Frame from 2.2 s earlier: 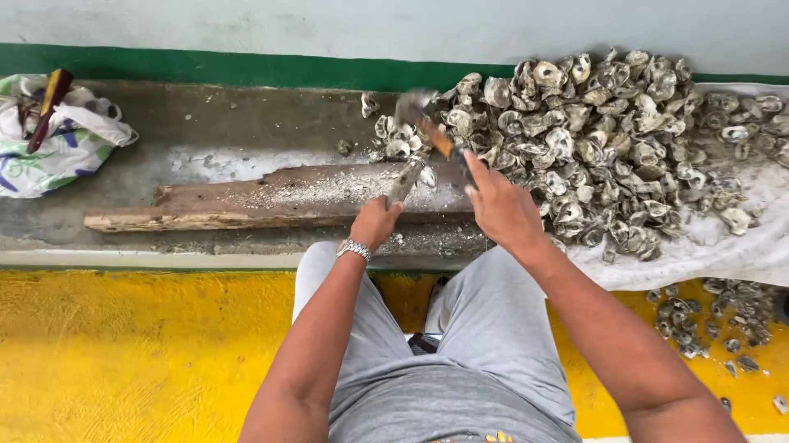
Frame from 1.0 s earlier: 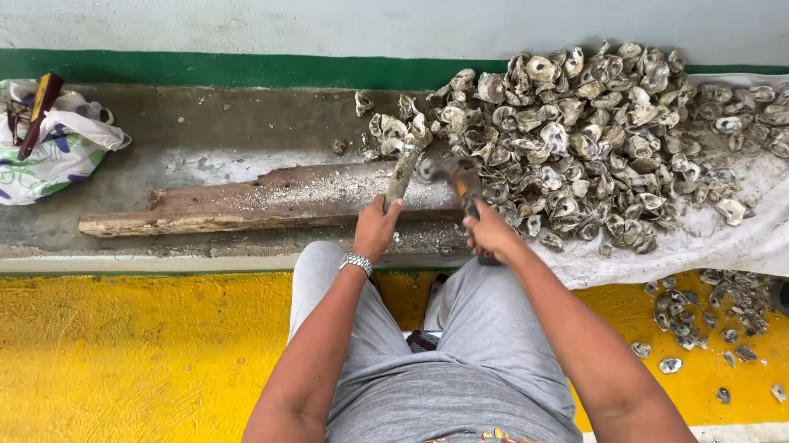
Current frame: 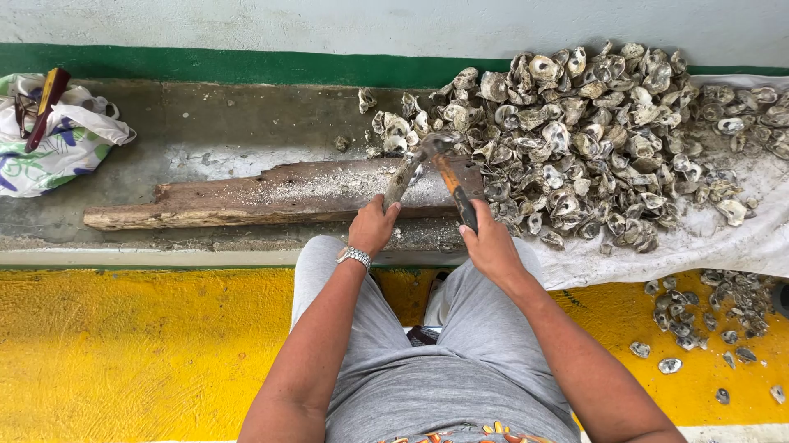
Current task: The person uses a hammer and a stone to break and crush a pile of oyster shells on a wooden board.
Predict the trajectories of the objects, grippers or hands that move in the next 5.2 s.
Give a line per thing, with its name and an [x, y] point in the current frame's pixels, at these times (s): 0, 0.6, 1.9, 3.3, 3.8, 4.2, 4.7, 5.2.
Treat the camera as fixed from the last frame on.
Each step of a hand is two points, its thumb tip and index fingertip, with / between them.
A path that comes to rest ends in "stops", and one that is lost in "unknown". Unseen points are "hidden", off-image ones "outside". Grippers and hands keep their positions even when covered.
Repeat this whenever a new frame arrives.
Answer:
claw hammer with orange and black handle: [455, 190] [446, 150] hidden [461, 185] stops
gray stick with wired-on nail: [399, 182] [399, 182] [405, 194] [348, 189] [339, 175] [343, 193] [359, 161] [343, 162]
small whitish oyster shell: [417, 172] [417, 172] [435, 173] [704, 293] hidden hidden hidden hidden
left hand: [397, 204]/[382, 202] [397, 202]/[384, 206] [399, 223]/[384, 209] [342, 190]/[348, 209] [332, 175]/[343, 190] [339, 187]/[348, 206] [353, 163]/[361, 177] [341, 171]/[351, 182]
right hand: [465, 229]/[474, 208] [455, 200]/[467, 162] [433, 171]/[437, 170] [702, 299]/[704, 306] [594, 271]/[588, 266] [569, 286]/[564, 283] [555, 286]/[552, 280] [556, 191]/[557, 189]

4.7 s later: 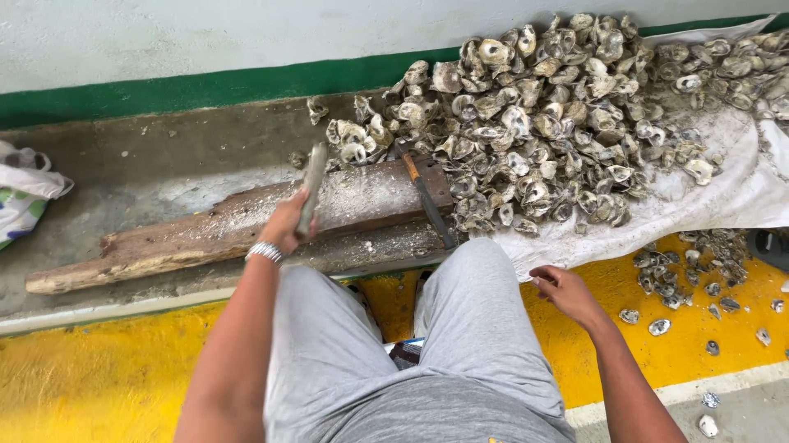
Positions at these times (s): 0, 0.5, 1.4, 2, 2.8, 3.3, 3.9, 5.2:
claw hammer with orange and black handle: [424, 194] [424, 194] [424, 194] [424, 194] [412, 173] [388, 205] [369, 215] [420, 197]
gray stick with wired-on nail: [311, 187] [291, 193] [308, 210] [324, 211] [335, 212] [336, 218] [336, 217] [303, 207]
white oval oyster shell: hidden hidden [507, 123] [368, 187] [354, 201] [354, 201] [354, 201] [444, 198]
left hand: [303, 190]/[317, 203] [291, 203]/[304, 211] [306, 220]/[322, 221] [329, 229]/[327, 225] [335, 241]/[320, 232] [336, 244]/[322, 234] [335, 245]/[325, 240] [315, 232]/[318, 232]
right hand: [532, 279]/[529, 273] [518, 182]/[520, 179] [495, 135]/[502, 137] [374, 189]/[375, 187] [414, 211]/[418, 212] [413, 254]/[416, 212] [394, 240]/[388, 200] [455, 193]/[454, 192]

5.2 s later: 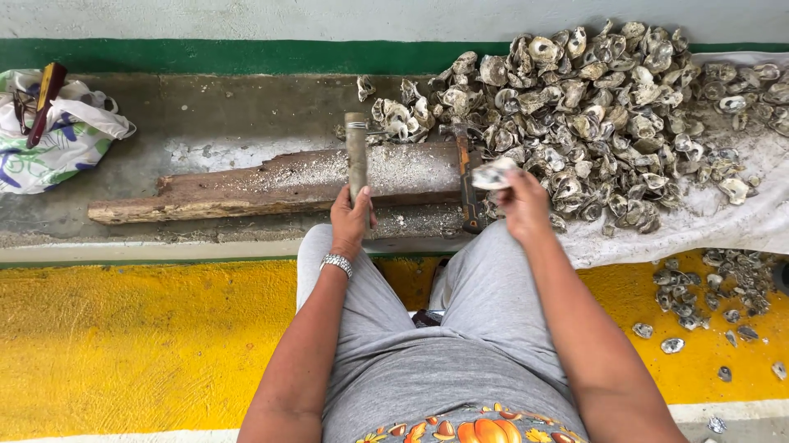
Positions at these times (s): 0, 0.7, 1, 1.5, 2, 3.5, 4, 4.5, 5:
claw hammer with orange and black handle: [466, 176] [466, 176] [466, 176] [466, 176] [466, 176] [466, 176] [468, 147] [441, 155] [429, 171]
gray stick with wired-on nail: [357, 165] [351, 168] [345, 165] [346, 155] [348, 163] [346, 143] [354, 156] stops
white oval oyster shell: [493, 175] [728, 278] hidden hidden hidden hidden hidden hidden hidden
tan and gray oyster shell: hidden hidden hidden [603, 156] [469, 149] [415, 171] [404, 168] stops
left hand: [367, 189]/[368, 191] [364, 187]/[362, 188] [360, 187]/[359, 188] [360, 179]/[360, 182] [363, 184]/[363, 187] [370, 173]/[352, 149] [399, 171]/[397, 165] [393, 165]/[392, 161] [393, 167]/[392, 162]
right hand: [505, 170]/[503, 170] [634, 260]/[631, 264] [600, 183]/[601, 182] [589, 159]/[598, 169] [477, 145]/[474, 137] [423, 162]/[425, 161] [442, 160]/[456, 150] [431, 161]/[435, 168] [425, 178]/[435, 177]

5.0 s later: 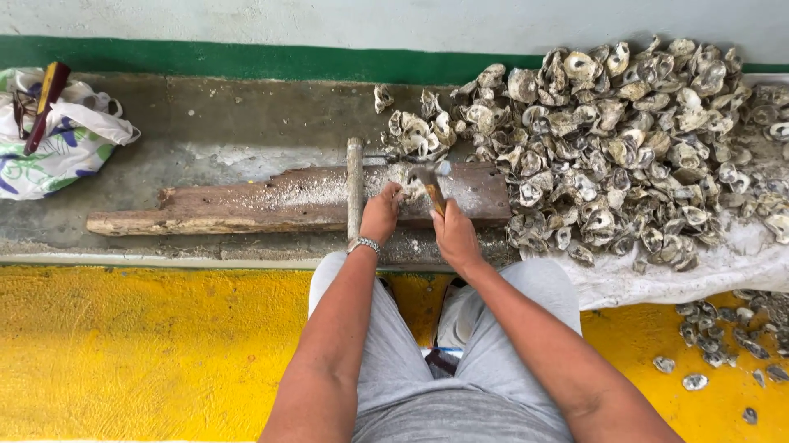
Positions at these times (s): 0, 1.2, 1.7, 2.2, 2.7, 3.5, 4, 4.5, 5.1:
claw hammer with orange and black handle: [438, 203] [432, 206] [434, 199] [436, 197] [431, 203] [487, 221] [474, 237] [474, 230] [452, 218]
gray stick with wired-on nail: [355, 188] [355, 188] [355, 188] [355, 188] [355, 188] [352, 198] [360, 243] [369, 241] [374, 238]
tan and gray oyster shell: [411, 188] [408, 188] [405, 189] [406, 190] [404, 190] [414, 215] stops
left hand: [399, 192]/[397, 186] [400, 194]/[398, 188] [394, 198]/[396, 194] [393, 195]/[397, 192] [397, 192]/[393, 191] [354, 219]/[331, 209] [349, 263]/[334, 247] [358, 261]/[344, 239] [360, 261]/[345, 236]
right hand: [433, 210]/[444, 208] [432, 215]/[441, 210] [433, 210]/[444, 211] [435, 208]/[445, 208] [432, 214]/[441, 217] [479, 220]/[481, 214] [465, 252]/[469, 228] [464, 249]/[466, 228] [452, 255]/[463, 222]

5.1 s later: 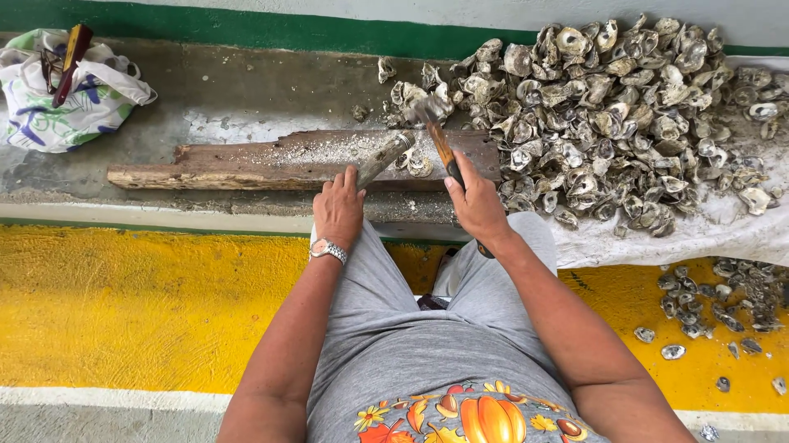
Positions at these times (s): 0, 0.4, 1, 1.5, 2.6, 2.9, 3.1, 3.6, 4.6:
claw hammer with orange and black handle: [450, 164] [425, 169] [480, 150] [479, 156] [479, 156] [479, 156] [479, 156] [479, 159] [481, 137]
gray stick with wired-on nail: [378, 162] [378, 165] [385, 156] [375, 147] [357, 134] [358, 127] [355, 130] [386, 139] [402, 142]
tan and gray oyster shell: [417, 164] [417, 164] [417, 164] [423, 162] [415, 147] [414, 127] [423, 116] [426, 146] [426, 146]
left hand: [365, 193]/[353, 169] [365, 195]/[354, 171] [371, 189]/[356, 170] [370, 179]/[353, 160] [356, 167]/[338, 155] [357, 160]/[341, 148] [356, 162]/[339, 152] [374, 173]/[358, 156] [387, 170]/[378, 155]
right hand: [447, 179]/[457, 148] [431, 184]/[437, 154] [473, 156]/[483, 147] [420, 151]/[424, 131] [415, 161]/[407, 146] [424, 140]/[412, 131] [428, 134]/[432, 118] [472, 177]/[500, 162] [486, 169]/[485, 145]

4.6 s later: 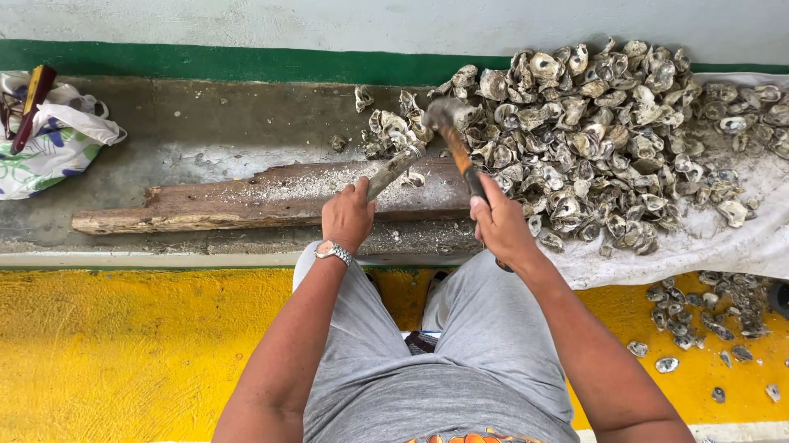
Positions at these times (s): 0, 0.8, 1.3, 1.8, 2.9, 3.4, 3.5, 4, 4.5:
claw hammer with orange and black handle: [467, 170] [453, 143] [464, 176] [456, 180] stops
gray stick with wired-on nail: [388, 174] [389, 173] [373, 180] [382, 191] [347, 171] [338, 164] [336, 160] [344, 160] [355, 165]
left hand: [374, 202]/[365, 187] [377, 202]/[367, 191] [366, 210]/[351, 199] [368, 223]/[355, 196] [350, 207]/[327, 190] [345, 201]/[326, 187] [344, 197]/[324, 184] [348, 196]/[328, 185] [355, 201]/[337, 187]
right hand: [473, 201]/[471, 177] [462, 174]/[468, 142] [467, 199]/[473, 175] [422, 177]/[421, 177] [647, 290]/[640, 290] [566, 165]/[574, 154] [565, 158]/[579, 139] [548, 160]/[585, 134] [528, 173]/[532, 153]

